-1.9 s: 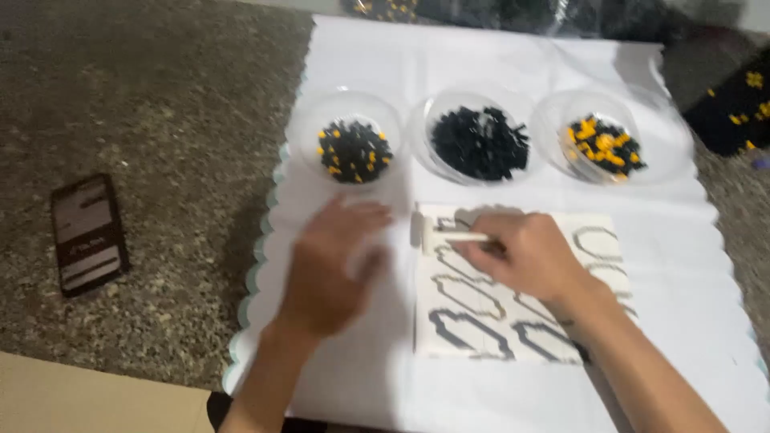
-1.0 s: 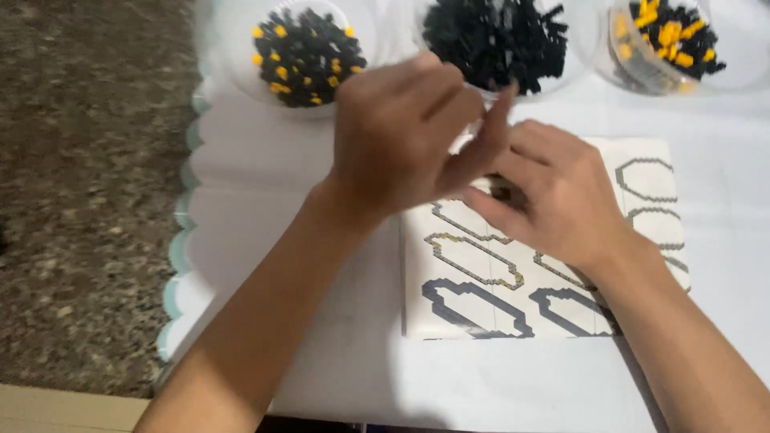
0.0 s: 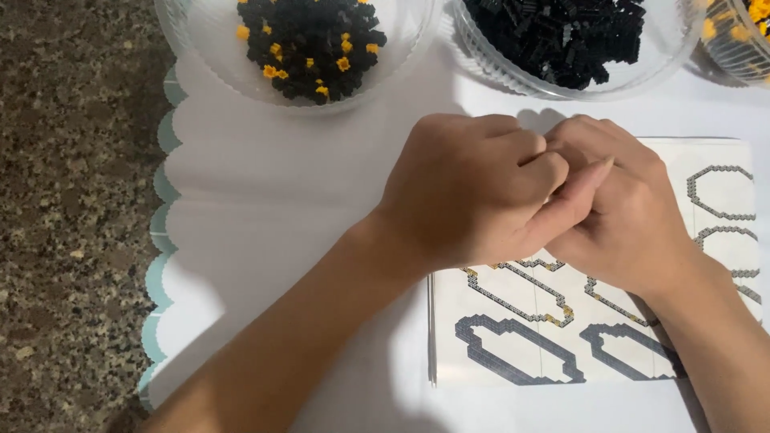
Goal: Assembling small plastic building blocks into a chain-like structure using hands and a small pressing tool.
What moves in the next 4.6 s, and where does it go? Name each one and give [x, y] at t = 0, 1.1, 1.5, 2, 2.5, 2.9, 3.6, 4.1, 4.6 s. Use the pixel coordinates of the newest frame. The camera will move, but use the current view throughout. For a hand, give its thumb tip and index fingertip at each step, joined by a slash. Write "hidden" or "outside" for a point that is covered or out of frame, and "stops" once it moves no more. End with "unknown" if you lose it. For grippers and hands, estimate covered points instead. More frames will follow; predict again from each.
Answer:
black block chain assembly: hidden hidden hidden hidden [668, 165] [656, 185] [630, 145] [607, 144] [603, 159]
small black block: hidden hidden hidden hidden hidden hidden outside [595, 213] hidden
left hand: [598, 163]/[502, 203] [593, 194]/[533, 202] [549, 182]/[511, 181] [626, 173]/[584, 180] [678, 199]/[695, 181] [669, 202]/[647, 187] [643, 165]/[628, 132] [612, 158]/[605, 137] [630, 174]/[613, 159]
right hand: [550, 176]/[556, 191] outside outside outside [687, 171]/[672, 161] [769, 7]/[732, 33] outside [605, 232]/[600, 219] [622, 187]/[603, 187]

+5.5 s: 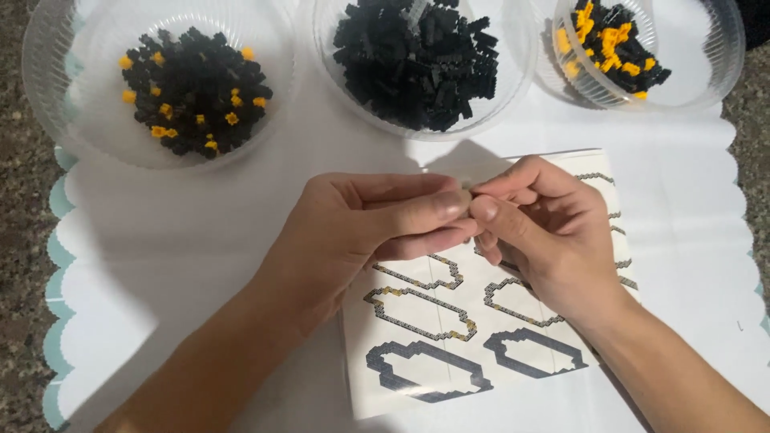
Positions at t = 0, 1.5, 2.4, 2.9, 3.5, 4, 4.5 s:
black block chain assembly: [464, 192] [474, 201] [460, 206] [458, 205] [457, 204] [456, 216] [461, 221]
small black block: hidden [484, 197] [473, 194] [485, 198] [487, 204] [478, 215] [474, 219]
left hand: [456, 208]/[465, 189] [467, 213]/[483, 198] [457, 220]/[456, 201] [458, 204]/[469, 200] [448, 196]/[463, 191] [442, 209]/[458, 201] [452, 213]/[461, 208]
right hand: [482, 207]/[480, 204] [485, 218]/[503, 211] [479, 211]/[493, 202] [507, 198]/[498, 191] [509, 204]/[498, 197] [499, 219]/[492, 210] [492, 222]/[486, 214]

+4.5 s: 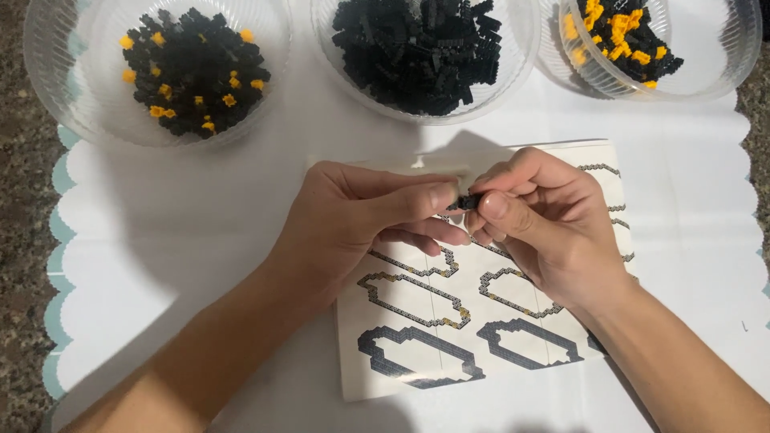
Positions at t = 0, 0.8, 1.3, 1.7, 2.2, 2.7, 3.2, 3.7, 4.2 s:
black block chain assembly: [457, 203] [457, 202] [455, 201] [465, 186] [465, 189] [468, 201] [450, 203] hidden hidden
left hand: [448, 194]/[458, 190] [446, 194]/[460, 187] [446, 194]/[460, 188] [451, 195]/[462, 175] [457, 203]/[470, 198] [450, 201]/[464, 225] [459, 225]/[426, 265] [466, 215]/[427, 266] [444, 200]/[451, 219]
right hand: [489, 205]/[483, 197] [489, 207]/[478, 196] [475, 204]/[471, 202] [489, 198]/[487, 187] [488, 210]/[495, 194] [472, 223]/[487, 207] [461, 235]/[490, 228] [242, 64]/[272, 72] [217, 48]/[222, 40]

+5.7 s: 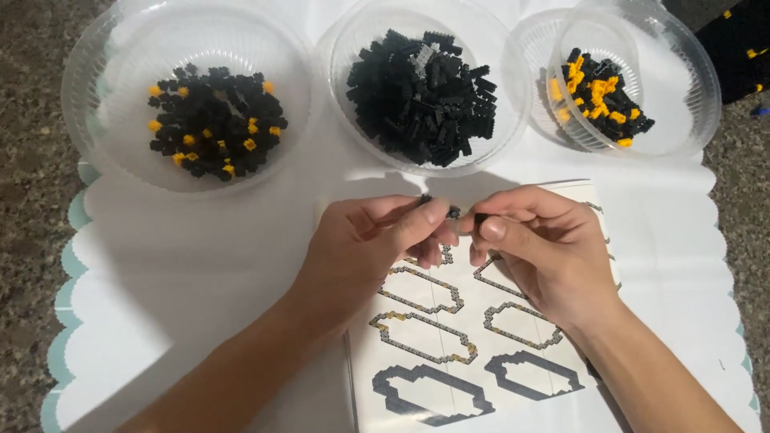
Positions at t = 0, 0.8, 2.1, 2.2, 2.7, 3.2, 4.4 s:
black block chain assembly: [439, 207] [448, 220] [448, 214] [449, 217] [454, 224] [454, 225] [447, 226]
tiny black block: [481, 220] [470, 227] [476, 231] [474, 232] [477, 232] [474, 231] [463, 230]
left hand: [441, 208]/[453, 237] [450, 219]/[462, 249] [446, 217]/[447, 261] [446, 219]/[450, 262] [451, 224]/[467, 246] [449, 226]/[468, 242] [446, 231]/[459, 252]
right hand: [489, 232]/[481, 214] [478, 237]/[474, 221] [485, 238]/[473, 240] [485, 238]/[473, 240] [487, 239]/[477, 236] [483, 240]/[473, 236] [470, 240]/[463, 237]

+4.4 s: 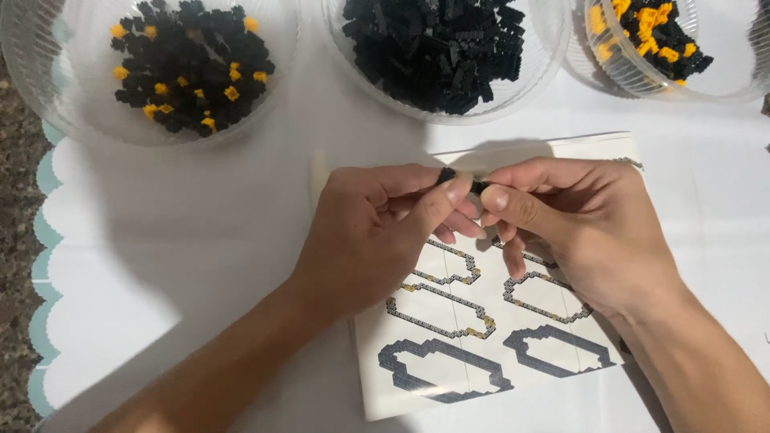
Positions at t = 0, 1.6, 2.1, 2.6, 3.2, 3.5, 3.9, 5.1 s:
black block chain assembly: [462, 182] [431, 167] [427, 157] [449, 164] [476, 198] [476, 194] [492, 210] [483, 211]
left hand: [461, 186]/[477, 212] [461, 192]/[465, 203] [452, 169]/[470, 187] [446, 158]/[470, 204] [484, 206]/[494, 225] [483, 199]/[501, 210] [475, 191]/[490, 176] [470, 176]/[479, 200]

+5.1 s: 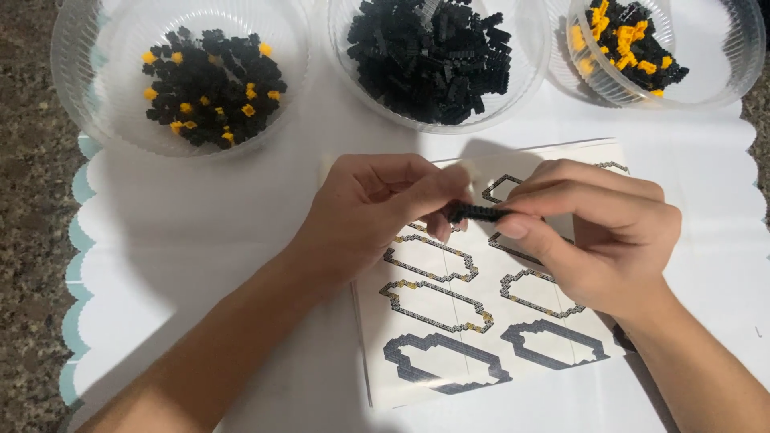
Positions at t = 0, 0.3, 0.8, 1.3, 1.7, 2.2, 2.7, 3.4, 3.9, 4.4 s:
black block chain assembly: [476, 213] [482, 204] [482, 211] [493, 203] [489, 206] [492, 211] [491, 219] [458, 197] [443, 192] [443, 188]
left hand: [462, 181]/[473, 203] [463, 191]/[473, 198] [463, 188]/[471, 200] [476, 206]/[478, 190] [474, 198]/[479, 205] [474, 197]/[479, 207] [472, 211]/[472, 211] [480, 216]/[490, 196] [467, 216]/[478, 203] [464, 211]/[478, 196]
right hand: [499, 220]/[511, 215] [506, 210]/[513, 214] [489, 248]/[505, 210] [497, 205]/[503, 205] [495, 204]/[500, 212] [500, 216]/[498, 209] [507, 224]/[497, 216] [479, 220]/[486, 207] outside [646, 38]/[654, 24]

